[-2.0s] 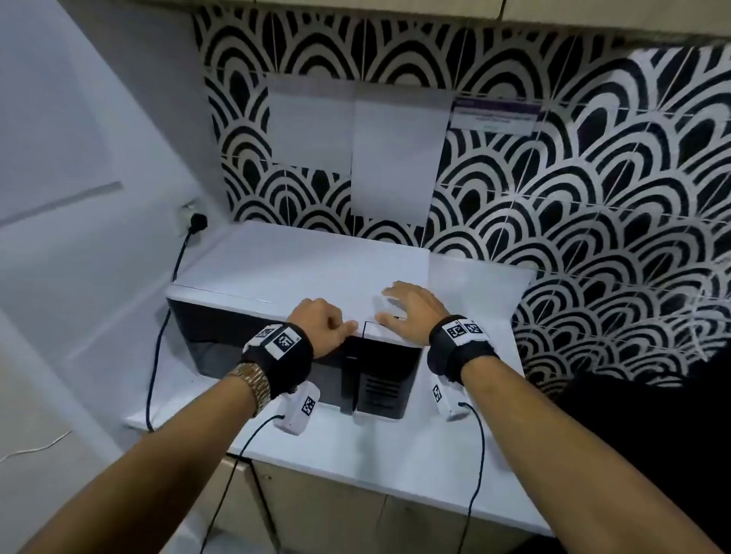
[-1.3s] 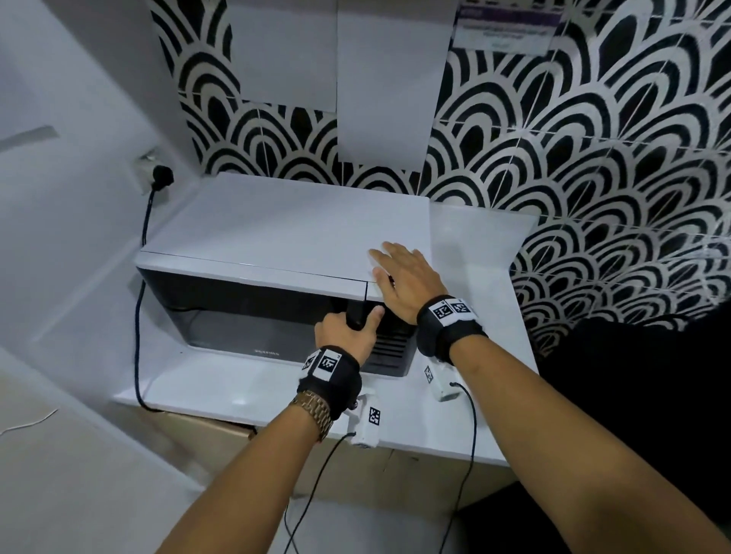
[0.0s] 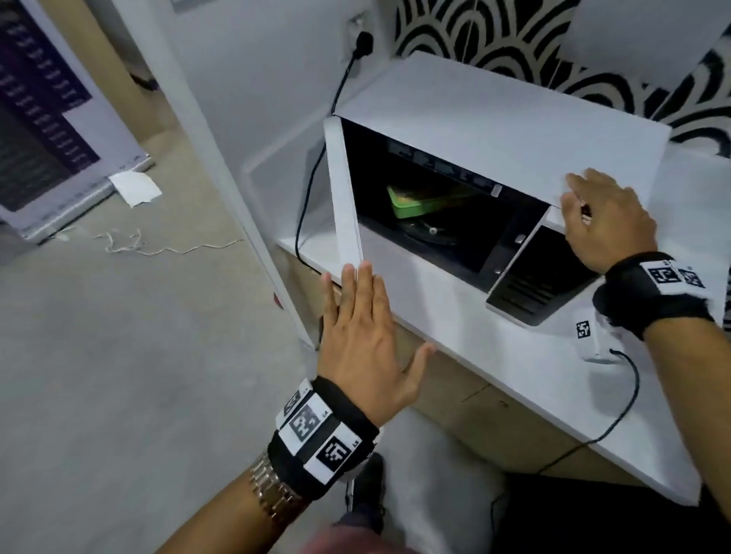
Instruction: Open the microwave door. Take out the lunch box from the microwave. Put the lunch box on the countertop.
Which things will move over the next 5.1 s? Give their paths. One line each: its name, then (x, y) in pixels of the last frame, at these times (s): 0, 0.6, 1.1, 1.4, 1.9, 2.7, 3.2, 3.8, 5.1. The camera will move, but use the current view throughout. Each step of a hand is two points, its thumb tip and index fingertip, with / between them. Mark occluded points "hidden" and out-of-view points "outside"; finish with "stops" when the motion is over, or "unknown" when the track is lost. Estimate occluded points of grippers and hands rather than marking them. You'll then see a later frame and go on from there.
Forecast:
microwave door with dark window: (343, 234) (275, 232) (255, 225) stops
green and yellow lunch box: (425, 198) (425, 198) (425, 198) (421, 188) (419, 191) (415, 224) (404, 249) (437, 335) (611, 358)
left hand: (432, 337)/(376, 273) (351, 287)/(306, 232) (405, 219)/(389, 209) (409, 191)/(398, 211) (412, 196)/(402, 209) (382, 230)/(374, 218) (369, 259)/(357, 224) (403, 338)/(400, 292) (631, 405)/(642, 356)
right hand: (571, 197)/(571, 183) (574, 191)/(588, 166) (576, 197)/(576, 179) (577, 198)/(580, 180) (578, 196)/(578, 179) (436, 241)/(461, 218) (421, 278)/(451, 239) (463, 378)/(480, 330) (640, 387)/(662, 366)

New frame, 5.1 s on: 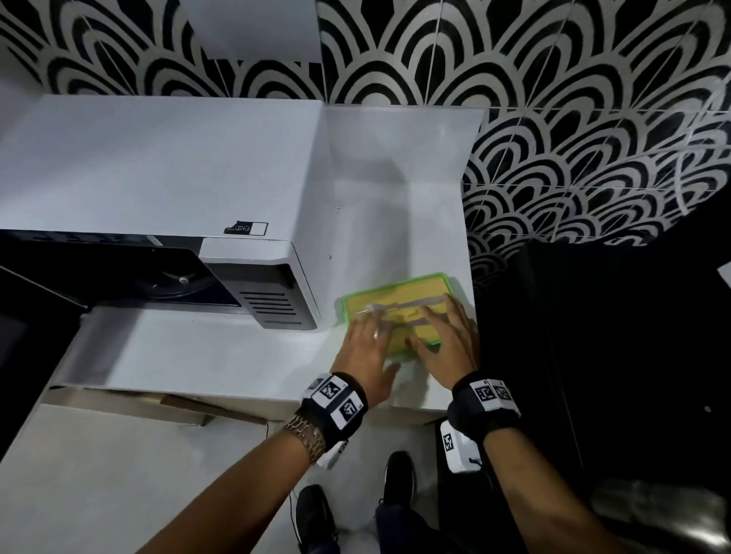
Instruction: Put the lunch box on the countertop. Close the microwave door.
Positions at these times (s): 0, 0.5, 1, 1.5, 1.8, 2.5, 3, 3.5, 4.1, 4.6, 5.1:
microwave door with dark window: (25, 337) (25, 337) (25, 337) (25, 337) (25, 337) (25, 337) (25, 337) outside outside (47, 316) (64, 291)
green and yellow lunch box: (400, 314) (403, 279) (401, 257) (402, 253) (411, 255) stops
left hand: (398, 366)/(391, 318) (401, 336)/(388, 280) (390, 308)/(385, 252) (390, 305)/(386, 247) (382, 333)/(381, 272) (193, 456)/(173, 402) outside outside outside (161, 381)/(139, 304) (206, 322)/(175, 253)
right hand: (410, 339)/(422, 309) (414, 315)/(424, 279) (411, 299)/(420, 263) (407, 299)/(418, 262) (397, 325)/(408, 283) (228, 427)/(219, 390) outside outside (59, 473)/(56, 415) (219, 355)/(215, 320) (227, 342)/(232, 310)

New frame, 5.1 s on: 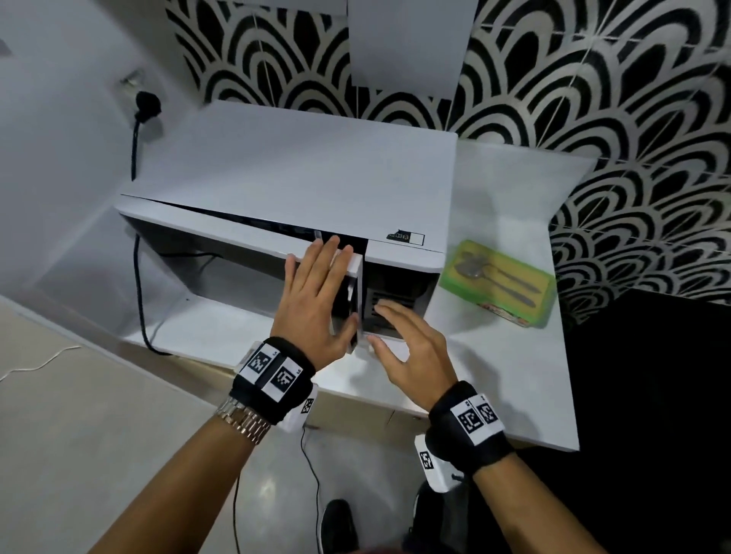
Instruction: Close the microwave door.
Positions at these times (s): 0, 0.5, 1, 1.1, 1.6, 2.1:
left hand: (357, 315)/(346, 250) (376, 288)/(351, 223) (364, 283)/(352, 232) (363, 281)/(352, 233) (375, 274)/(352, 228) (374, 307)/(361, 212)
right hand: (372, 336)/(377, 308) (377, 249)/(384, 227) (349, 270)/(379, 229) (351, 267)/(381, 228) (357, 255)/(381, 225) (362, 272)/(382, 214)

